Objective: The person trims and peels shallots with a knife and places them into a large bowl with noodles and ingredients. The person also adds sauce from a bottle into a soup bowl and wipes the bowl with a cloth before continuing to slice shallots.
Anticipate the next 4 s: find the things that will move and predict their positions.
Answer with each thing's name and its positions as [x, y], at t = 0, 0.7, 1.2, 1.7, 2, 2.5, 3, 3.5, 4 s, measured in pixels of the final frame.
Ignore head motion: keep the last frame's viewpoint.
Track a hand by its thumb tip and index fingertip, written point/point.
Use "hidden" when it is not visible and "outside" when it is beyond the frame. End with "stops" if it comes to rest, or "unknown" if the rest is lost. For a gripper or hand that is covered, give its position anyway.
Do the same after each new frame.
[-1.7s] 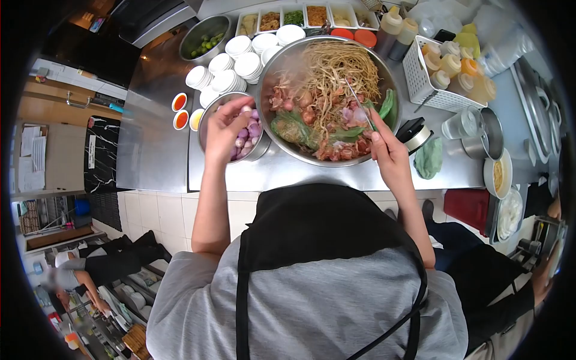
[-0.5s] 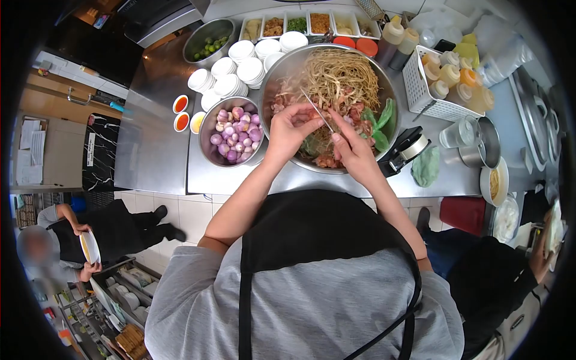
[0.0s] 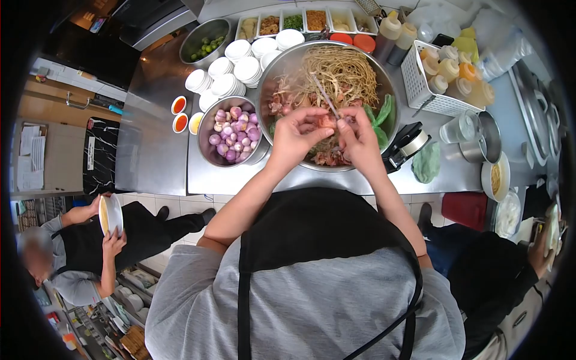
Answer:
small kitchen knife: [329, 102] [330, 110] [332, 116] [351, 104] [336, 124] [345, 111] [339, 114] [324, 129] [323, 120]
left hand: [329, 130]/[326, 114] [317, 113]/[325, 102] [312, 110]/[332, 109] [308, 118]/[321, 108] [314, 126]/[320, 109] [315, 127]/[318, 110] [320, 132]/[318, 111] [319, 131]/[321, 117] [325, 140]/[324, 123]
right hand: [341, 123]/[340, 114] [343, 143]/[343, 112] [345, 146]/[337, 122] [365, 133]/[360, 113] [348, 149]/[345, 119] [356, 147]/[351, 120] [355, 148]/[348, 119] [340, 156]/[337, 125] [339, 149]/[337, 137]

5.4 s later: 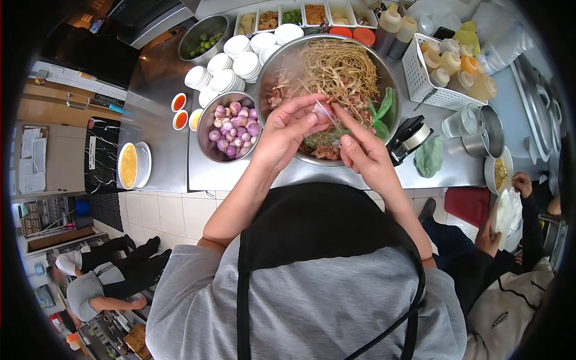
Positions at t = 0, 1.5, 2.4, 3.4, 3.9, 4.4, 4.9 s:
small kitchen knife: [331, 120] [346, 96] [336, 104] [357, 93] [325, 102] [346, 129] [346, 129]
round shallot: [321, 112] [319, 112] [322, 111] [310, 108] [222, 117] hidden hidden
green cloth: [428, 156] [428, 156] [428, 156] [428, 156] [428, 156] [429, 152] [454, 158]
left hand: [313, 114]/[320, 97] [311, 110]/[321, 98] [314, 114]/[319, 98] [296, 105]/[312, 99] [230, 122]/[216, 104] [257, 102]/[251, 79] [454, 150]/[460, 143]
right hand: [342, 140]/[337, 112] [357, 128]/[353, 106] [348, 134]/[340, 112] [366, 125]/[359, 104] [342, 123]/[336, 90] [428, 164]/[434, 156] [456, 164]/[461, 153]

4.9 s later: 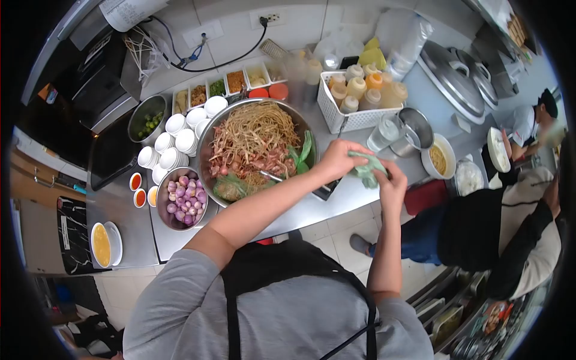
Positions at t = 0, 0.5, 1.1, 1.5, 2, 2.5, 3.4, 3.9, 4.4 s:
green cloth: [367, 168] [385, 173] [366, 164] hidden hidden hidden hidden hidden [360, 175]
squeeze bottle of dark sauce: [311, 79] [311, 79] [302, 67] [214, 106] [94, 219] [98, 211] [237, 72] [310, 80] [311, 81]
left hand: [366, 161]/[371, 153] [318, 94]/[302, 76] [311, 67]/[280, 32] [198, 125]/[149, 65] [97, 282]/[101, 282] [88, 267]/[98, 263] [93, 259]/[96, 264] [98, 265]/[97, 271] [95, 268]/[97, 270]
right hand: [375, 172]/[376, 162] [387, 182]/[398, 180] [366, 136]/[374, 110] [207, 136]/[212, 77] [99, 226]/[80, 220] [94, 219]/[85, 225] [202, 89]/[223, 48] [294, 83]/[314, 69] [361, 183]/[364, 174]

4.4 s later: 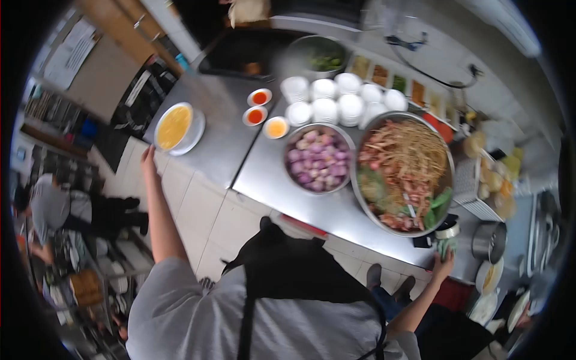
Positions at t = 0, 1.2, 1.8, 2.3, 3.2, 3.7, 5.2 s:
green cloth: [445, 247] [198, 123] [158, 163] [158, 135] [267, 155] [324, 214] hidden
white bowl of yellow soup: [174, 127] [172, 127] [169, 125] [168, 125] [176, 125] [184, 115] [187, 103]
white saucer plate: [188, 134] [181, 141] [172, 140] [171, 141] [190, 136] [198, 125] [199, 113]
left hand: [152, 145]/[151, 147] [155, 130]/[161, 126] [154, 165]/[159, 165] [157, 135]/[157, 128] [174, 150]/[176, 147] [183, 139]/[185, 134] [246, 325]/[250, 325]
right hand: [442, 253]/[449, 248] [196, 117]/[196, 110] [155, 175]/[157, 163] [175, 141]/[185, 134] [260, 160]/[265, 145] [311, 226]/[310, 206] [366, 78]/[369, 73]

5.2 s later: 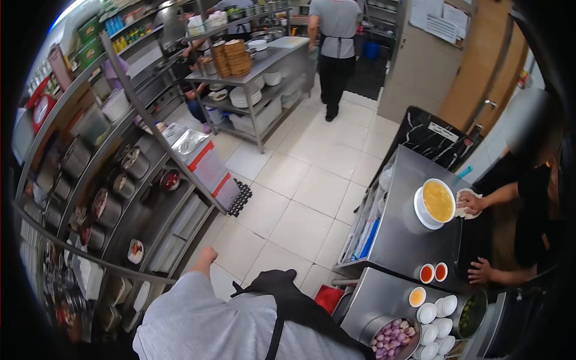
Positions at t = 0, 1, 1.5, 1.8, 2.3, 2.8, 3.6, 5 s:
left hand: [214, 254]/[214, 257] [274, 226]/[273, 226] [289, 218]/[288, 218] [329, 210]/[330, 211] [394, 291]/[399, 289] outside outside outside
right hand: [448, 351]/[452, 352] [463, 323]/[465, 321] [424, 297]/[424, 297] [427, 296]/[426, 296] outside outside outside outside

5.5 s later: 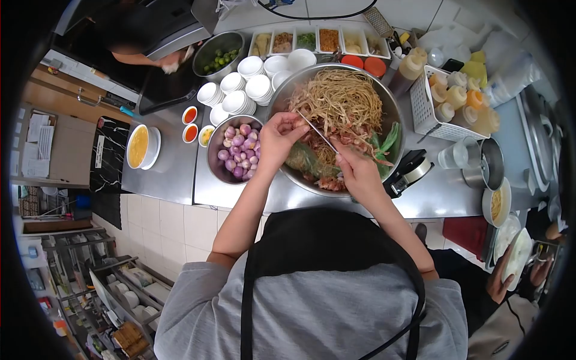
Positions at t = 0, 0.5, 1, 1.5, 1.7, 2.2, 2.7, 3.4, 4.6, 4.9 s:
small kitchen knife: [322, 137] [326, 123] [326, 128] [335, 123] [343, 127] [308, 142] [307, 140] [319, 134] [318, 145] [321, 140]
small shallot: [300, 123] [325, 142] [309, 135] [313, 143] [313, 138] [310, 140] [311, 146] [321, 145] [317, 147] [317, 148]
left hand: [306, 128]/[298, 117] [330, 150]/[323, 133] [310, 144]/[305, 125] [310, 148]/[309, 134] [305, 142]/[309, 128] [308, 147]/[311, 133] [312, 152]/[312, 138] [318, 151]/[310, 129] [308, 151]/[316, 139] unknown
right hand: [340, 158]/[336, 141] [340, 145]/[337, 129] [340, 158]/[338, 131] [345, 150]/[341, 132] [354, 148]/[356, 124] [333, 169]/[327, 140] [329, 168]/[327, 143] [337, 160]/[329, 151] [340, 173]/[333, 148] [340, 172]/[331, 148]

